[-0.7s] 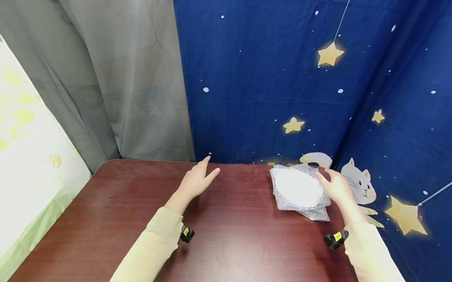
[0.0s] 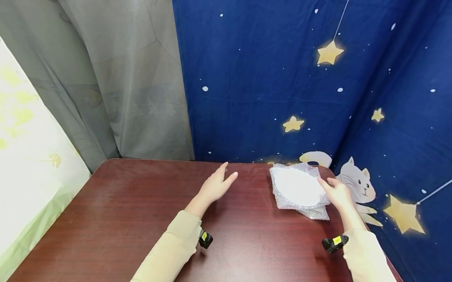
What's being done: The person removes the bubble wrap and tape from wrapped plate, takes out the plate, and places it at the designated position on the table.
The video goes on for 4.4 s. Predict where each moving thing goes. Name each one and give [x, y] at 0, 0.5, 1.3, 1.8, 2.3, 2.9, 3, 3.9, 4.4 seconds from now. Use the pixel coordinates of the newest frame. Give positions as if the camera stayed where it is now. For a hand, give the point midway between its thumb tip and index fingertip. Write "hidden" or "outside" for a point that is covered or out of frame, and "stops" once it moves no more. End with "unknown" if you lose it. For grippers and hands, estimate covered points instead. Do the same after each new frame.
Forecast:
left hand: [228, 168] [243, 173] [262, 179] [271, 183] [275, 187] [276, 189] [275, 189] [273, 187] [268, 185]
right hand: [322, 180] [321, 184] [318, 185] [318, 186] [317, 187] [316, 188] [316, 188] [317, 185] [314, 184]

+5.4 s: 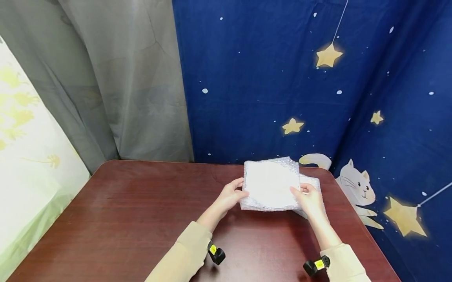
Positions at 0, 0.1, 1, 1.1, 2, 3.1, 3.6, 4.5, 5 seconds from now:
white plate with dark rim: [270, 185] [267, 185] [242, 192] [240, 192] [232, 195] stops
bubble wrap sheet: [270, 185] [267, 186] [242, 192] [240, 193] [231, 196] stops
left hand: [242, 187] [239, 187] [214, 194] [212, 195] [205, 197] [203, 194] stops
right hand: [292, 187] [289, 187] [263, 196] [261, 197] [250, 201] [249, 199] [249, 190] [239, 178] [234, 176]

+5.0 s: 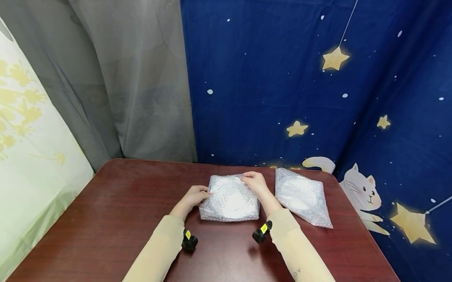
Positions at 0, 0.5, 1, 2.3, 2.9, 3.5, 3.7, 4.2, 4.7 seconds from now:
right hand: [237, 177] [233, 181] [229, 185] [229, 186] [230, 185] [230, 180] [230, 181] [234, 189] [232, 207]

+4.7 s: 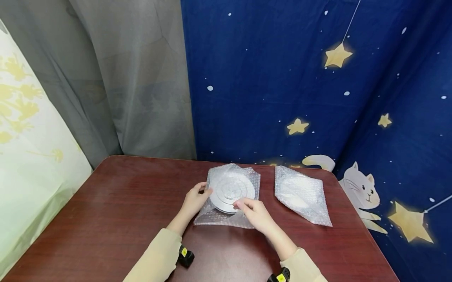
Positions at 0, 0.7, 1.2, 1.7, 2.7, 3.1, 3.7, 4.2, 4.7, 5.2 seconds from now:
bubble wrap sheet: [230, 197] [231, 206] [232, 208] [230, 207] [228, 210] [228, 210] [228, 211] [228, 210] [228, 209] [228, 206]
left hand: [206, 186] [210, 196] [200, 194] [188, 194] [167, 193] [172, 194] [177, 198] [186, 197] [192, 182] [194, 178]
right hand: [232, 205] [233, 217] [245, 217] [253, 220] [260, 223] [261, 220] [261, 215] stops

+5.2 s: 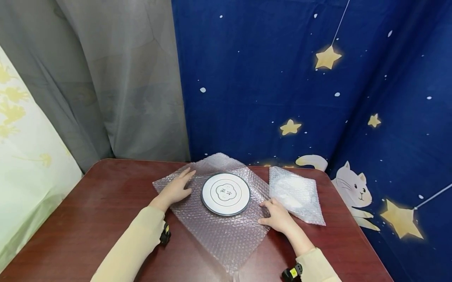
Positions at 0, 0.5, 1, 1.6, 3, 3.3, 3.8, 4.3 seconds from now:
left hand: [189, 180] [191, 179] [190, 179] [190, 183] [198, 192] [198, 193] [202, 197] [201, 199]

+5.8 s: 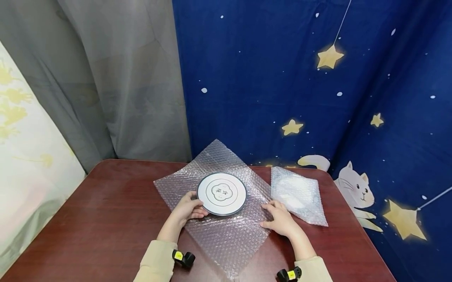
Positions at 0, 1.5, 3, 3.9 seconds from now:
white plate with dark rim: [222, 194] [202, 181] [163, 173] [143, 174]
left hand: [197, 199] [176, 189] [140, 187] [122, 193]

